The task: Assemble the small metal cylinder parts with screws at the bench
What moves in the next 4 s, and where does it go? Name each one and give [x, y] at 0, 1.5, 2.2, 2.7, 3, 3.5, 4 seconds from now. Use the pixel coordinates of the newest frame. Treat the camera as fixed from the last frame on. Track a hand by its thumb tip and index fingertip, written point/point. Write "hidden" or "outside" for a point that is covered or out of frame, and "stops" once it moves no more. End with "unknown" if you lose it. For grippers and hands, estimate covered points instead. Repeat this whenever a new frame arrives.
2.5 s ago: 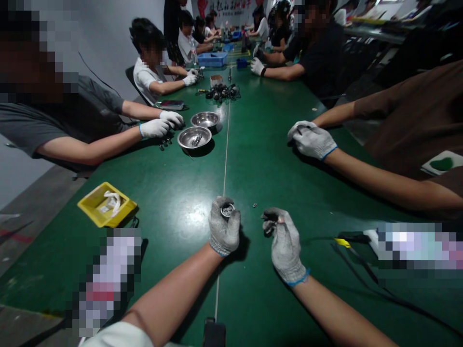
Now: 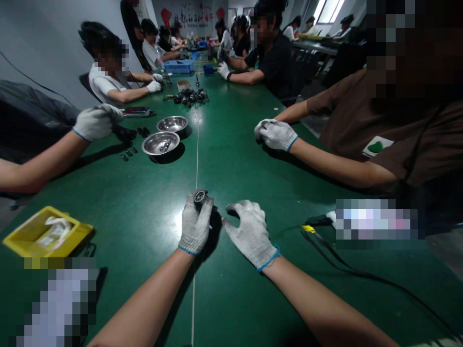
metal cylinder part with shaft: [200, 197] [208, 201] stops
left hand: [210, 200]/[206, 194] [219, 204]/[215, 196] stops
right hand: [226, 219]/[224, 215] [229, 216]/[229, 207] stops

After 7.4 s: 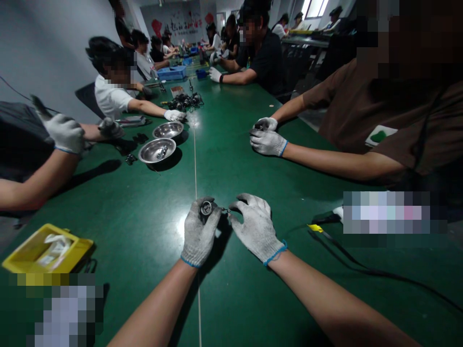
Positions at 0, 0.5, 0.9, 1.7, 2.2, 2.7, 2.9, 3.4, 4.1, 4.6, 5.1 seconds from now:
metal cylinder part with shaft: [206, 207] [206, 205] [206, 207] [209, 208] [208, 208] [207, 207] [207, 207] [208, 207] [206, 207] [201, 206] [168, 195]
left hand: [218, 209]/[213, 201] [216, 207]/[212, 200] [217, 208]/[213, 201] [220, 210]/[216, 202] [219, 209]/[215, 201] [218, 208]/[214, 201] [218, 208]/[214, 201] [218, 208]/[214, 201] [218, 208]/[213, 200] [212, 205]/[208, 199] [179, 193]/[173, 191]

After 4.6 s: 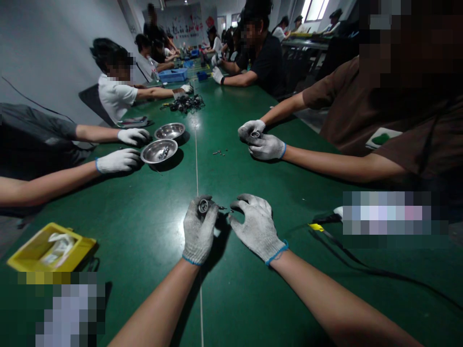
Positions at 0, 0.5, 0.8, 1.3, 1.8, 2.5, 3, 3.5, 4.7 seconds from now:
metal cylinder part with shaft: [203, 205] [171, 194] [139, 184] [143, 182] [143, 186] [142, 191] [142, 191] [142, 191] [172, 185]
left hand: [214, 205]/[210, 199] [181, 192]/[175, 191] [148, 184]/[142, 182] [148, 184]/[141, 179] [152, 185]/[139, 176] [240, 179]/[242, 173] [239, 206]/[245, 202] [230, 203]/[231, 196] [183, 188]/[176, 183]
right hand: [232, 215]/[231, 208] [233, 215]/[233, 206] [234, 213]/[233, 204] [234, 213]/[233, 204] [237, 209]/[237, 198] [247, 213]/[241, 198] [248, 203]/[247, 193] [240, 200]/[237, 191] [239, 202]/[233, 195]

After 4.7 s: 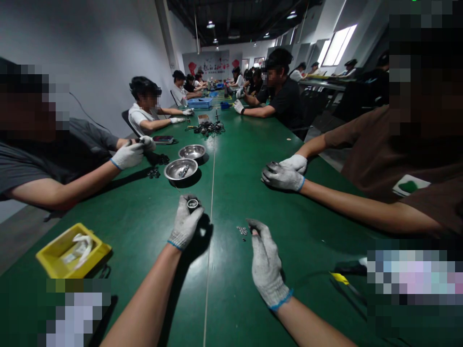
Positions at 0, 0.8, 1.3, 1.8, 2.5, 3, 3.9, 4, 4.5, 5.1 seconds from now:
metal cylinder part with shaft: [192, 203] [203, 209] [230, 216] [223, 219] [228, 236] [231, 239] [234, 241] [233, 240] [214, 214] [162, 200]
left hand: [200, 207]/[195, 202] [215, 208]/[208, 211] [238, 219]/[230, 214] [231, 221]/[220, 218] [229, 246]/[234, 228] [233, 247]/[237, 230] [238, 251]/[241, 234] [237, 251]/[240, 233] [217, 215]/[215, 209] [171, 197]/[165, 203]
right hand: [255, 231]/[248, 223] [252, 232]/[245, 225] [251, 232]/[244, 227] [250, 232]/[243, 227] [235, 251]/[223, 242] [233, 248]/[228, 243] [236, 248]/[233, 247] [236, 248]/[233, 248] [237, 243]/[233, 235] [256, 228]/[255, 225]

